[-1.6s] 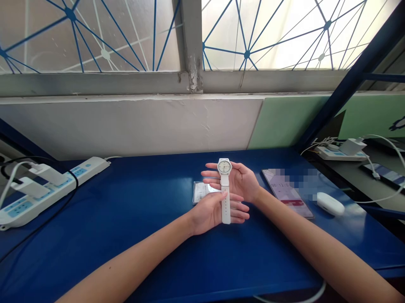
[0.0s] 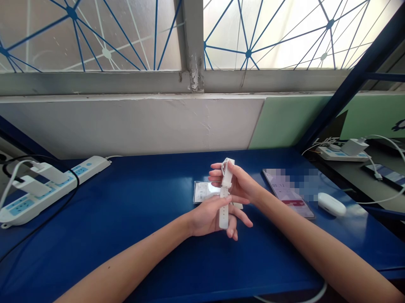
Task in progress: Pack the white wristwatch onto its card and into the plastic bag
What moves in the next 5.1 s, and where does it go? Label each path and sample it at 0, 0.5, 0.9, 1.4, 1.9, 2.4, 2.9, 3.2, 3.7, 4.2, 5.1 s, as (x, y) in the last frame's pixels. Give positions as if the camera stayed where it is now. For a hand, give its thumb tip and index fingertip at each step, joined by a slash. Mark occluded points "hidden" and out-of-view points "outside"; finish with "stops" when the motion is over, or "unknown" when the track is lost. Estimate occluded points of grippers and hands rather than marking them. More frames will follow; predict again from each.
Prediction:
left hand: (235, 197)/(251, 204) (234, 196)/(245, 196) (234, 198)/(245, 198) (233, 197)/(245, 198) (225, 195)/(240, 190) (227, 192)/(237, 186) (230, 193)/(240, 191) (229, 192)/(239, 190) stops
right hand: (226, 161)/(214, 166) (225, 165)/(212, 161) (233, 156)/(210, 163) (238, 153)/(211, 164) (239, 153)/(213, 162) (230, 159)/(216, 160) (233, 158)/(214, 160) (240, 151)/(214, 159) (239, 153)/(215, 159) (241, 152)/(216, 158) (242, 152)/(216, 157)

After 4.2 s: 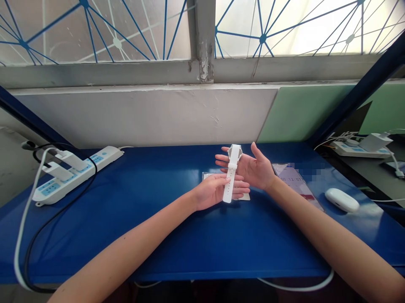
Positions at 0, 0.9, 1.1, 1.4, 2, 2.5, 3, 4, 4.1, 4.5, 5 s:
white wristwatch: (232, 167) (233, 166) (233, 166) (234, 165) (236, 153) (232, 164) (230, 164) (224, 165) (224, 166) (229, 171) (237, 173)
left hand: (233, 179)/(244, 179) (235, 180)/(244, 179) (234, 180)/(244, 179) (234, 178)/(244, 179) (212, 155)/(232, 161) (237, 176)/(239, 176) (235, 173)/(241, 174) (221, 174)/(224, 163) (221, 175)/(225, 164) (227, 181)/(224, 163) (234, 193)/(228, 174)
right hand: (251, 143)/(224, 148) (251, 143)/(224, 147) (252, 142)/(224, 148) (245, 148)/(225, 147) (247, 143)/(243, 145) (234, 156)/(227, 151) (233, 155)/(224, 156) (232, 159)/(223, 157) (229, 161)/(223, 157) (237, 166)/(233, 168) (248, 170)/(244, 171)

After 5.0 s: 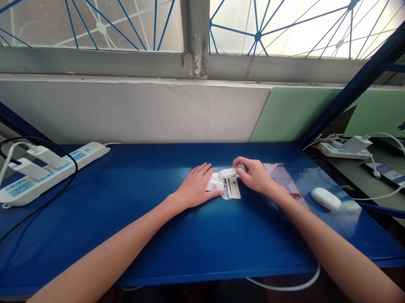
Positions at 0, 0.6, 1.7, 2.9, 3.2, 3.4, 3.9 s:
white wristwatch: (228, 173) (231, 172) (227, 177) (222, 178) (221, 178) (221, 178) (218, 177)
right hand: (239, 170)/(235, 171) (242, 167)/(239, 169) (233, 177)/(228, 177) (228, 182)/(224, 183) (230, 180)/(226, 181) (230, 184)/(225, 184) (227, 191)/(221, 185)

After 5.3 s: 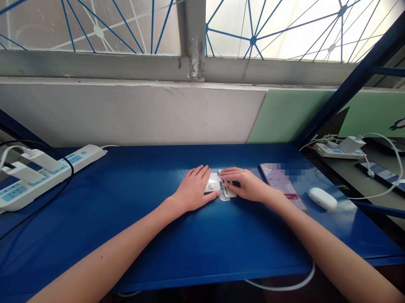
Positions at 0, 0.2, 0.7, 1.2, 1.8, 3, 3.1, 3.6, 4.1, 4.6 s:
right hand: (224, 186)/(217, 182) (228, 190)/(217, 183) (221, 214)/(214, 178) (219, 228)/(214, 177) (217, 205)/(214, 183) (218, 212)/(216, 193) (219, 207)/(214, 186) (221, 201)/(216, 186) (219, 214)/(221, 198) (219, 190)/(214, 178)

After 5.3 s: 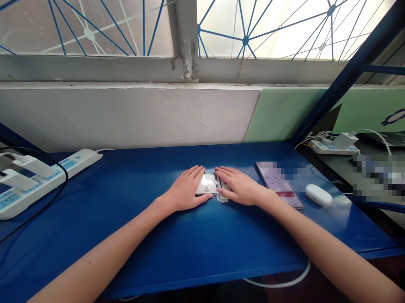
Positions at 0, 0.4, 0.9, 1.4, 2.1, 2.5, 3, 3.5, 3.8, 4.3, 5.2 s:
white wristwatch: (208, 180) (208, 180) (208, 179) (210, 178) (227, 188) (224, 188) (222, 193) (218, 185) stops
clear plastic bag with card backing: (211, 184) (210, 185) (209, 182) (213, 181) (227, 186) (221, 188) (222, 194) (217, 186) stops
left hand: (212, 196)/(207, 170) (213, 194)/(207, 174) (211, 191)/(206, 172) (211, 190)/(208, 169) (206, 185)/(210, 171) (204, 179)/(204, 177) (214, 204)/(218, 181) (212, 189)/(210, 170) (214, 207)/(209, 170) (212, 205)/(210, 170) (211, 203)/(209, 170)
right hand: (217, 192)/(213, 173) (218, 192)/(214, 172) (226, 183)/(215, 167) (227, 178)/(215, 172) (235, 166)/(232, 166) (230, 170)/(220, 164) (223, 183)/(219, 174) (219, 198)/(216, 172) (227, 209)/(220, 168) (228, 204)/(222, 166) (226, 204)/(221, 167)

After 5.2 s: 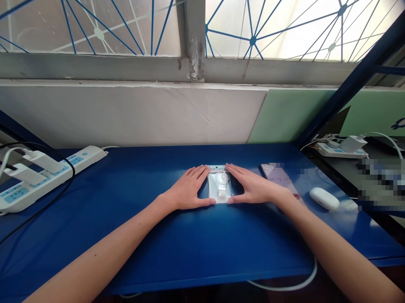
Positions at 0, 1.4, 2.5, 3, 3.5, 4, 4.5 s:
left hand: (215, 203)/(213, 169) (215, 201)/(212, 169) (214, 194)/(213, 170) (215, 194)/(211, 170) (214, 193)/(208, 171) (209, 196)/(207, 170) (209, 195)/(207, 170)
right hand: (230, 204)/(225, 167) (229, 203)/(226, 167) (229, 184)/(226, 176) (227, 195)/(223, 171) (232, 197)/(227, 168) (236, 201)/(231, 167) (240, 200)/(235, 165)

